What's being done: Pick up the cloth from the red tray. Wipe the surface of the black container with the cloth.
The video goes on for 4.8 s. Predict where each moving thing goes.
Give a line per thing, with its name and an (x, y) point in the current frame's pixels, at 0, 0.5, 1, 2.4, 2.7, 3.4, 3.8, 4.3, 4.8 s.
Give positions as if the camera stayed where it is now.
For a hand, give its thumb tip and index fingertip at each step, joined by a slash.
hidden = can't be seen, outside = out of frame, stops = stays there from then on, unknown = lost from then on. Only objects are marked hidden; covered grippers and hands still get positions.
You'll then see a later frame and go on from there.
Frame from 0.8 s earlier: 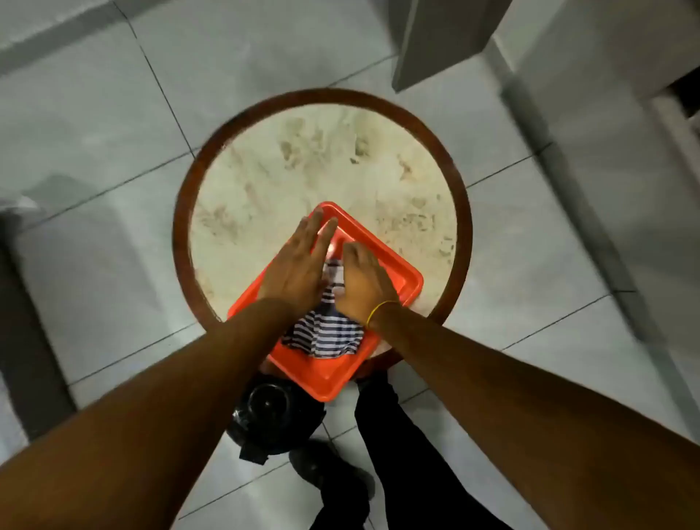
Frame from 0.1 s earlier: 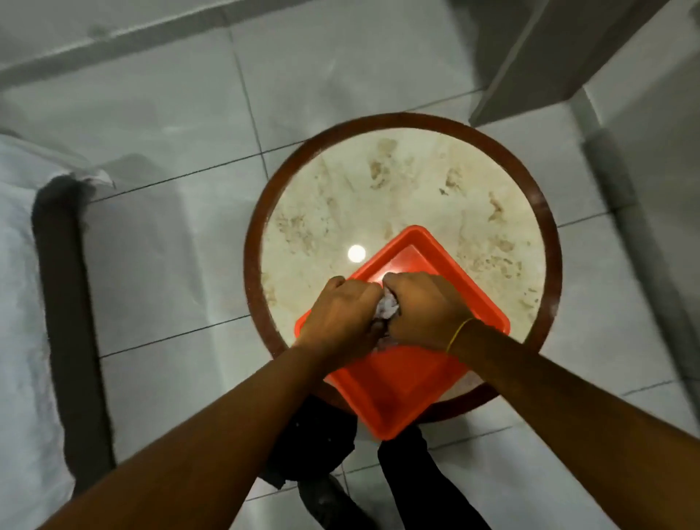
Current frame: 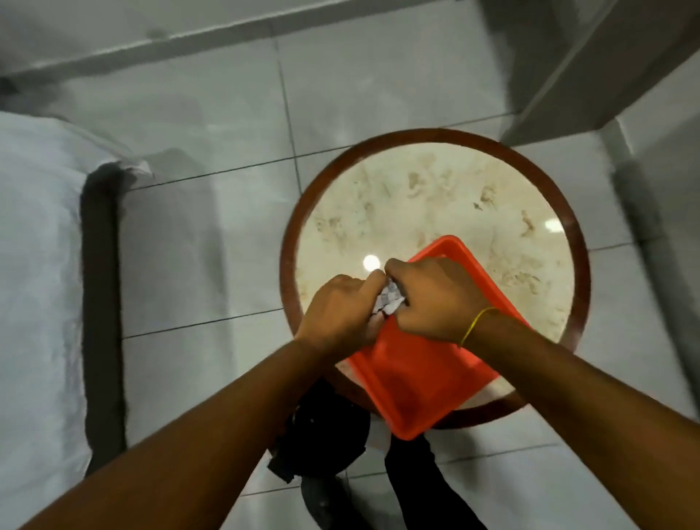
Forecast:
blue and white checkered cloth: (388, 297) (201, 374) (274, 440) hidden (347, 451) (327, 460) (315, 466) (296, 439) (291, 440)
left hand: (377, 314)/(374, 288) (211, 400)/(202, 384) (272, 481)/(261, 480) (276, 455)/(288, 461) (269, 453)/(288, 448) (270, 455)/(288, 455) (271, 448)/(292, 447) (282, 446)/(289, 440) (279, 455)/(289, 454)
right hand: (391, 302)/(395, 287) (228, 396)/(211, 384) (293, 473)/(275, 454) unknown

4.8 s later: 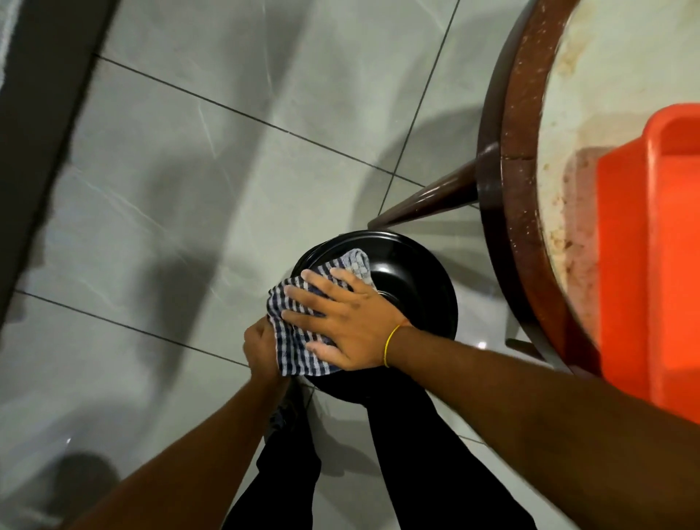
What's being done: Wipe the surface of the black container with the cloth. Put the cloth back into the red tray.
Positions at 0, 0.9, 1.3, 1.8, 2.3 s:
blue and white checkered cloth: (319, 313) (390, 309) (445, 348) hidden outside
left hand: (277, 323)/(289, 329) (394, 324)/(446, 297) (429, 359)/(423, 329) unknown
right hand: (311, 339)/(289, 303) (416, 311)/(427, 304) (451, 364)/(453, 337) unknown

